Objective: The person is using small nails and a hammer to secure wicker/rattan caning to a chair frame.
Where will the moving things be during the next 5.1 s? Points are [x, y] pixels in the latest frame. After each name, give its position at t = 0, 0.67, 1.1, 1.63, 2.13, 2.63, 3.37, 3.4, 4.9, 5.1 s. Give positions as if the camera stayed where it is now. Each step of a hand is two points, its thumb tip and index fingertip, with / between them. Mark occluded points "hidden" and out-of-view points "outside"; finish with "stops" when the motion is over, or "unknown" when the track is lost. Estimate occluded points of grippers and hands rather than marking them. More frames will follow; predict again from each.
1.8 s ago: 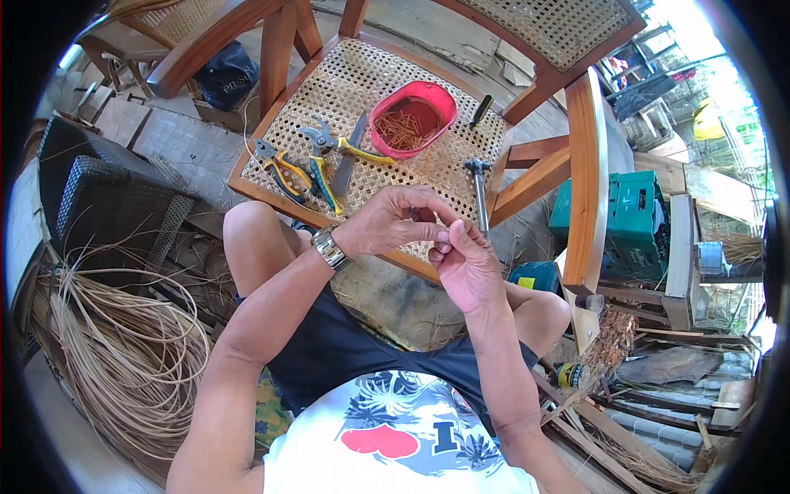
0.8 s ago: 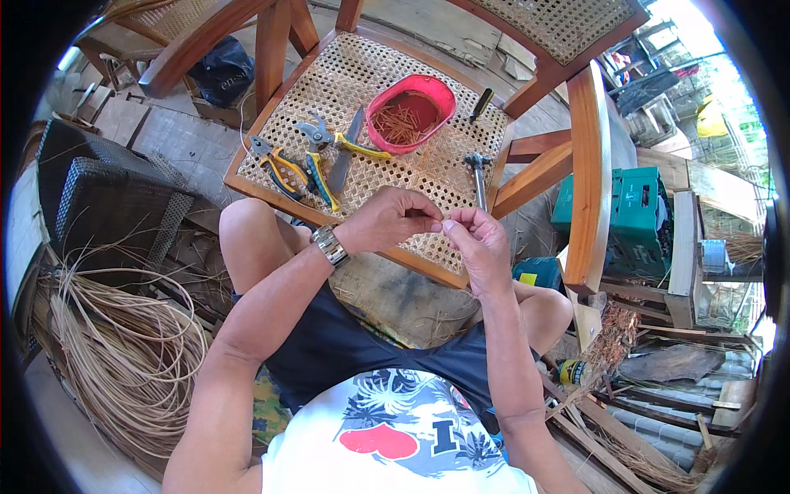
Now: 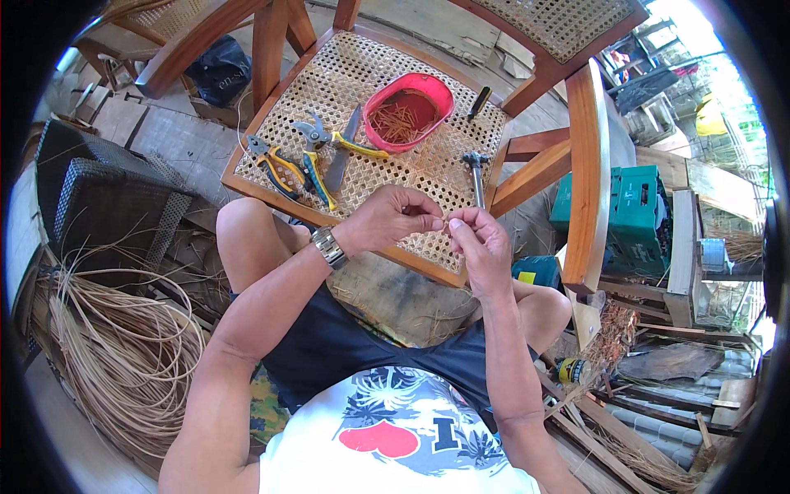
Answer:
thin rattan binding strip: [241, 140] [241, 140] [241, 140] [241, 140] [241, 140] [241, 140] [241, 140] [241, 140] [241, 140] [285, 193]
small nail: [446, 222] [447, 219] [440, 218] [444, 219] [455, 212] [449, 217] [445, 221] [443, 221] [448, 249] [437, 258]
left hand: [441, 225]/[442, 225] [438, 220]/[441, 202] [434, 222]/[429, 181] [434, 215]/[435, 193] [441, 219]/[448, 209] [442, 223]/[443, 216] [438, 234]/[449, 213] [436, 233]/[446, 212] [425, 248]/[425, 239] [405, 247]/[401, 240]
right hand: [453, 220]/[448, 219] [448, 224]/[448, 225] [444, 227]/[447, 225] [448, 223]/[450, 221] [475, 208]/[471, 204] [457, 210]/[452, 212] [453, 221]/[446, 220] [449, 222]/[443, 222] [450, 254]/[452, 250] [444, 261]/[444, 258]

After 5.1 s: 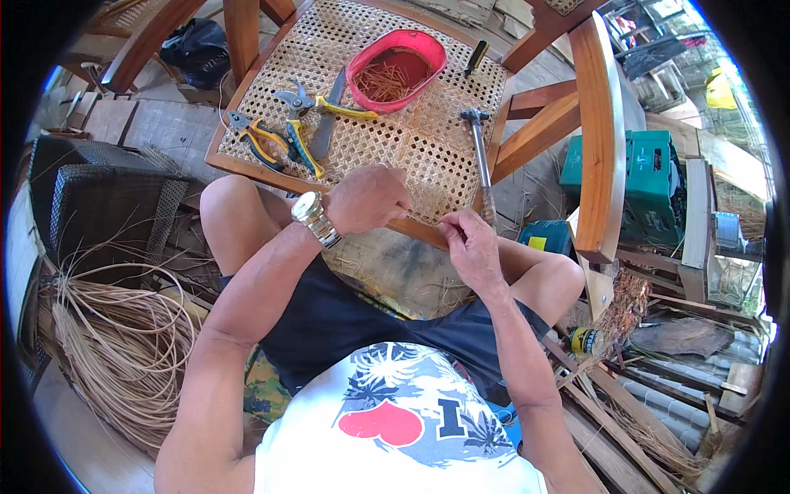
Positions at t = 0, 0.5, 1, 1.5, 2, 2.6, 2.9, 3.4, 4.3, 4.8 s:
metal claw hammer: [481, 159] [481, 159] [481, 159] [481, 159] [481, 159] [481, 159] [483, 151] [471, 262] [449, 250] [455, 254]
thin rattan binding strip: [272, 165] [304, 134] [307, 132] [301, 147] [266, 182] [275, 186] [288, 173] [292, 189] [296, 173] [298, 165]
left hand: [402, 213]/[399, 205] [435, 211]/[435, 205] [437, 204]/[436, 198] [428, 206]/[422, 200] [395, 205]/[392, 200] [405, 217]/[402, 208] [412, 216]/[402, 211] [413, 210]/[398, 209] [409, 210]/[396, 205] [407, 210]/[390, 201]
right hand: [445, 226]/[446, 223] [438, 228]/[440, 223] [437, 226]/[439, 222] [436, 226]/[439, 221] [438, 228]/[439, 222] [458, 193]/[470, 181] [479, 164]/[492, 151] [470, 274]/[480, 240] [456, 272]/[455, 245] [458, 270]/[460, 243]

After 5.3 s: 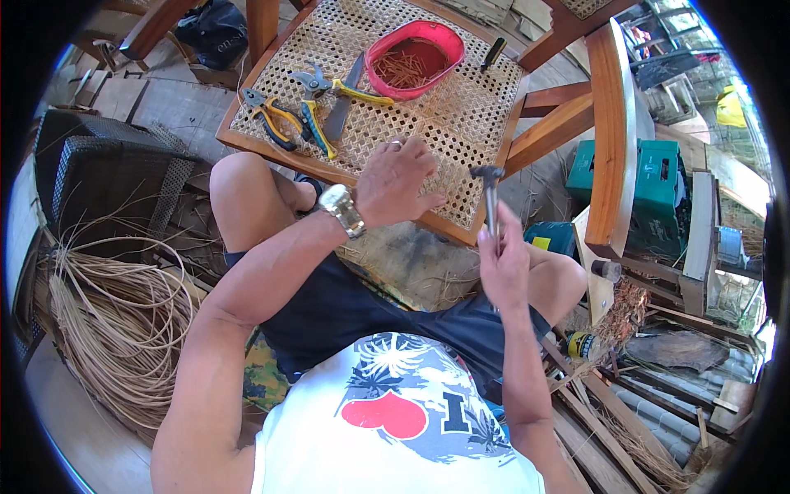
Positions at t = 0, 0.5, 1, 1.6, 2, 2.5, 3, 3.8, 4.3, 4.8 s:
metal claw hammer: [492, 216] [481, 111] [467, 130] stops
small nail: hidden hidden hidden hidden [414, 60] [441, 142] [444, 168] [436, 210] [429, 209] [428, 206]
left hand: [437, 201]/[427, 174] [426, 186]/[442, 159] [359, 88]/[358, 77] [359, 75]/[351, 70] [397, 91]/[385, 64] [439, 161]/[447, 131] [435, 177]/[438, 164] [405, 202]/[401, 194] [431, 198]/[428, 196] [432, 194]/[427, 189]
right hand: [486, 232]/[498, 203] [494, 122]/[502, 96] [436, 82]/[446, 75] [429, 60]/[432, 58] [419, 68]/[421, 60] [448, 141]/[449, 117] [449, 173]/[452, 153] [444, 217]/[444, 210] [436, 216]/[437, 209] [436, 213]/[439, 209]

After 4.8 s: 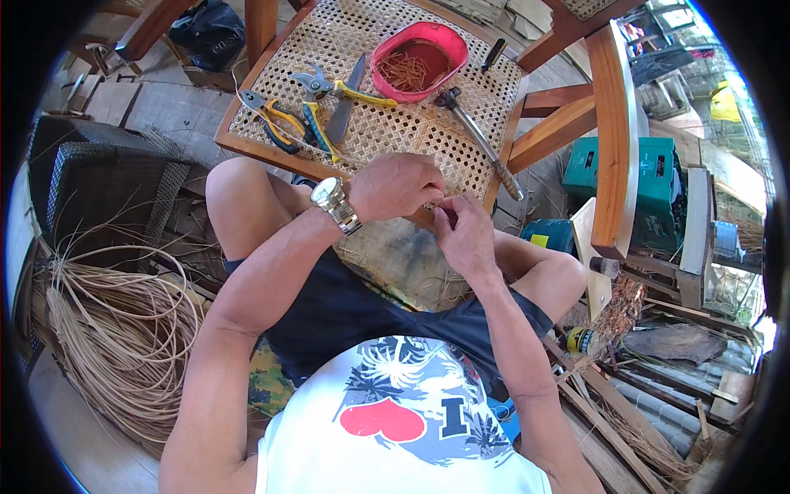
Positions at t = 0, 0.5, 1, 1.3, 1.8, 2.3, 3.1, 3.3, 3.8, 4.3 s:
metal claw hammer: [479, 140] [479, 140] [479, 140] [483, 132] [469, 249] [464, 244] [466, 241] [457, 242] [496, 145] hidden
thin rattan binding strip: [311, 148] [307, 155] [306, 148] [303, 152] [302, 154] [304, 155] [306, 154] [299, 157] [286, 146] [286, 146]
left hand: [438, 194]/[433, 190] [417, 202]/[413, 194] [415, 210]/[409, 194] [415, 208]/[403, 195] [409, 195]/[403, 192] [411, 194]/[399, 192] [415, 200]/[401, 187] [409, 209]/[400, 189] [431, 180]/[416, 157] [380, 120]/[364, 112]
right hand: [441, 213]/[443, 209] [441, 216]/[443, 211] [470, 174]/[477, 164] [481, 146]/[490, 140] [468, 262]/[475, 236] [462, 259]/[470, 232] [462, 258]/[474, 227] [458, 258]/[467, 230] [490, 154]/[500, 132] [425, 74]/[428, 53]

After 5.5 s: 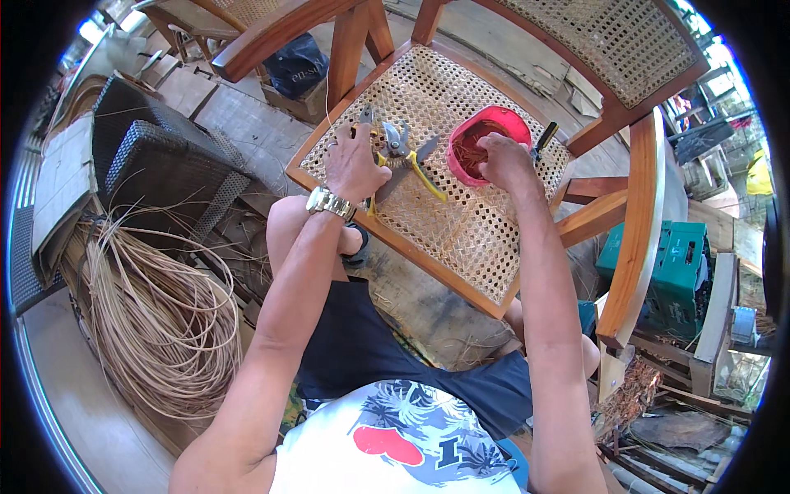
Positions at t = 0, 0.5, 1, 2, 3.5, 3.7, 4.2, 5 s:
orange and black pliers: [365, 121] [377, 127] [383, 145] [420, 74] stops
yellow-handled pruning shears: [399, 152] [398, 155] [393, 156] [433, 83] stops
small nail: hidden hidden hidden hidden [477, 135] [474, 135] [486, 148] [499, 226]
left hand: [380, 171]/[367, 133] [370, 167]/[360, 132] [361, 164]/[360, 144] [428, 101]/[415, 80] [462, 142]/[457, 126] [464, 138]/[459, 134] [482, 151]/[482, 156] [492, 241]/[508, 213]
right hand: [482, 167]/[481, 145] [482, 162]/[477, 148] [479, 163]/[475, 148] [482, 159]/[476, 149] [487, 135]/[485, 133] [486, 136]/[484, 133] [492, 151]/[487, 148] [502, 221]/[498, 219]

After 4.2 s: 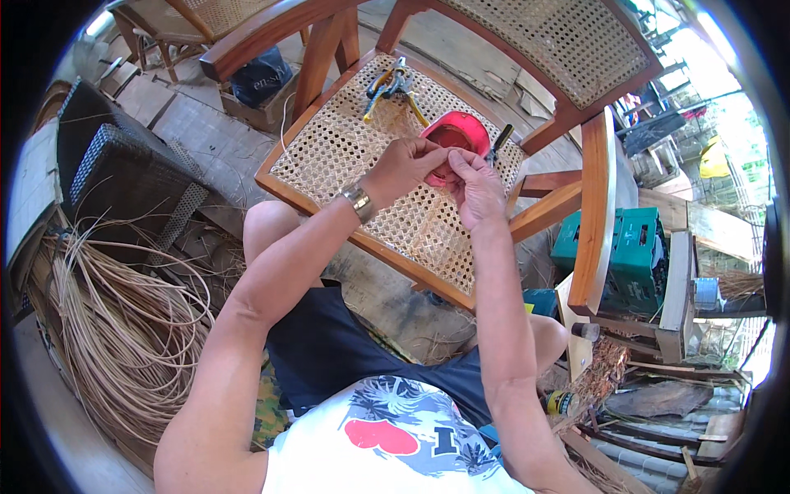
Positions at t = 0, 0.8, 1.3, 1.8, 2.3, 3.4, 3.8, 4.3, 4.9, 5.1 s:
thin rattan binding strip: [304, 174] [304, 174] [304, 174] [304, 174] [304, 174] [327, 207] [332, 205] [352, 188] stops
small nail: [448, 151] [464, 221] [464, 229] [460, 234] [458, 223] [435, 269] stops
left hand: [445, 153]/[444, 158] [459, 235]/[472, 209] [456, 245]/[471, 222] [447, 238]/[452, 231] [451, 227]/[454, 223] [417, 266]/[415, 256] [432, 265]/[435, 258] [446, 252]/[447, 245] [422, 256]/[420, 249] [414, 257]/[410, 250]
right hand: [453, 153]/[448, 151] [466, 216]/[462, 215] [466, 228]/[462, 228] [460, 235]/[457, 240] [463, 225]/[459, 220] [443, 273]/[444, 268] [439, 275]/[440, 269] stops

